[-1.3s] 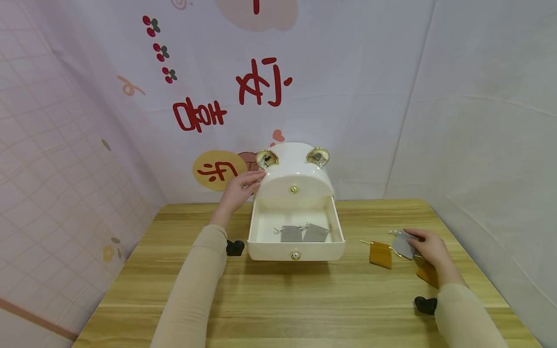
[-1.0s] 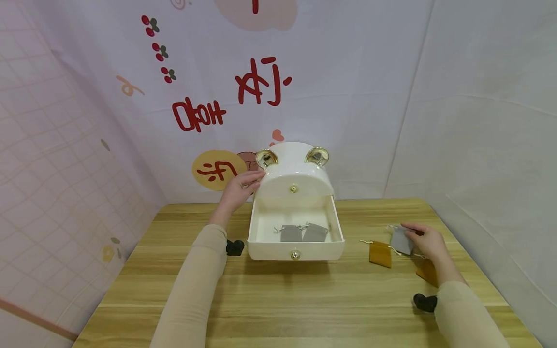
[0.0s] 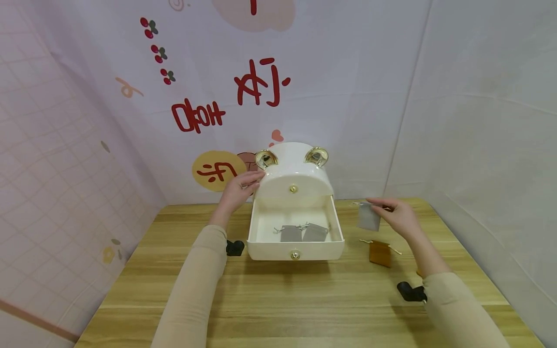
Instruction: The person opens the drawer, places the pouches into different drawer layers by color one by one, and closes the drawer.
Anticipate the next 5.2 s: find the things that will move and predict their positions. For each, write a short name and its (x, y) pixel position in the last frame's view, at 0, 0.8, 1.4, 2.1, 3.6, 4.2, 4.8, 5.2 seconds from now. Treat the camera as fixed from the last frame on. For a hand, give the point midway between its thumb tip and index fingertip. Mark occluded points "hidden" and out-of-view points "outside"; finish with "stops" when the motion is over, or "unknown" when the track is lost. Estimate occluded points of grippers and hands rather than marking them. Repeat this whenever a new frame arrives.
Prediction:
gray drawstring pouch: (369, 217) (331, 205) (297, 214) (293, 218) stops
right hand: (372, 204) (334, 189) (301, 197) (299, 194) (309, 248) (299, 260) (296, 259) (293, 259)

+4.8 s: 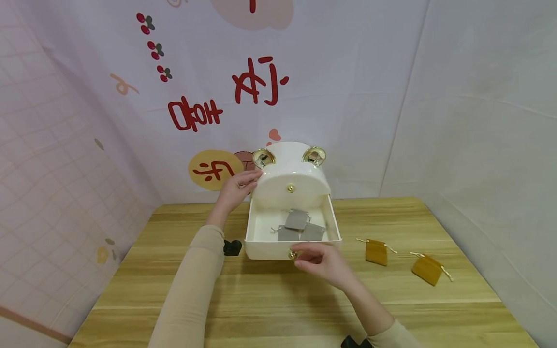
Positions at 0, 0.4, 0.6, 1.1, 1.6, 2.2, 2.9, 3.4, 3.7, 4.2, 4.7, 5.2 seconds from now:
white rectangular drawer with gold knob: (292, 242) (292, 242) (292, 242) (293, 234) (293, 217) (291, 208) stops
right hand: (294, 258) (291, 259) (291, 259) (293, 250) (293, 230) (292, 213) (293, 211) (298, 225) (297, 230) (294, 229) (289, 228) (290, 227)

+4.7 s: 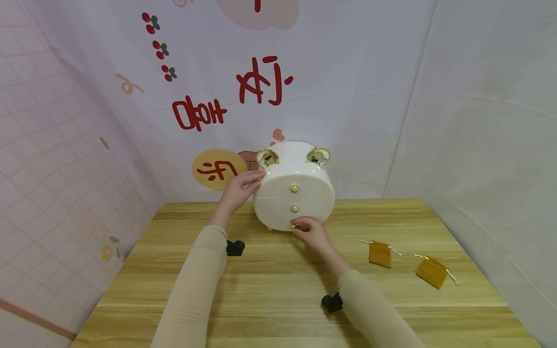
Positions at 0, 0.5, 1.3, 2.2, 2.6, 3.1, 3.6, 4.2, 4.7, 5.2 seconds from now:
white curved drawer with gold knob: (294, 225) (294, 225) (294, 225) (295, 237) (297, 245) (297, 251) stops
right hand: (292, 228) (293, 228) (293, 231) (294, 255) (297, 272) (300, 285) (296, 287) (301, 278) stops

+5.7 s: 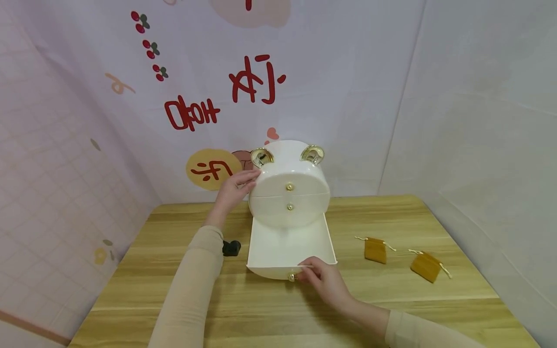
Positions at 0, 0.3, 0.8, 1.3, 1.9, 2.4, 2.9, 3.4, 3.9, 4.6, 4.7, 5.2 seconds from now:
white curved drawer with gold knob: (291, 248) (291, 248) (291, 248) (292, 249) (292, 248) (292, 249) (292, 249) (294, 244) (292, 237) (292, 238) (292, 239) (294, 243)
right hand: (300, 272) (300, 273) (301, 274) (302, 275) (304, 272) (304, 274) (306, 272) (306, 263) (303, 246) (312, 250) (312, 252) (315, 258)

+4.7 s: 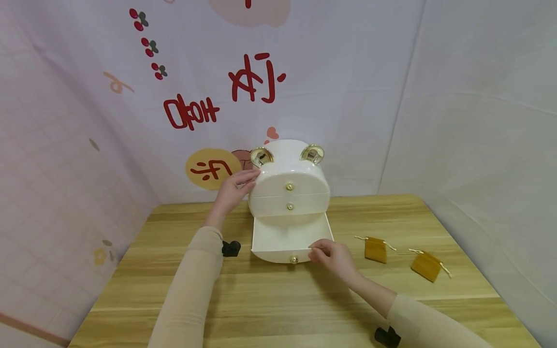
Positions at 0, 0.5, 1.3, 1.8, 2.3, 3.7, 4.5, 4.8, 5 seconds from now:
mustard yellow drawstring pouch: (375, 249) (375, 249) (375, 249) (375, 249) (375, 250) (360, 223) (322, 224) (305, 229) (296, 231)
right hand: (312, 253) (315, 259) (360, 231) (373, 232) (374, 238) (362, 212) (321, 213) (303, 218) (295, 219)

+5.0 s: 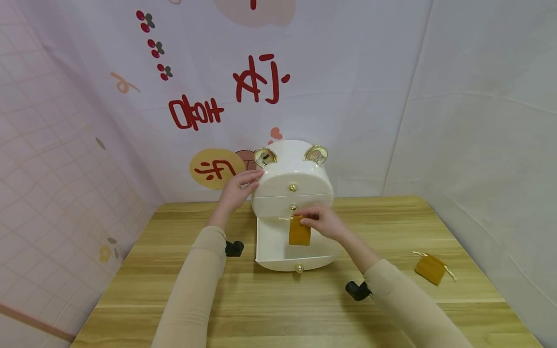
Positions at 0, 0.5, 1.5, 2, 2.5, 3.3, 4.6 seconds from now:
mustard yellow drawstring pouch: (299, 231) (292, 248) stops
right hand: (298, 220) (299, 224) (379, 226) (408, 237) (425, 240) (437, 256) (435, 261)

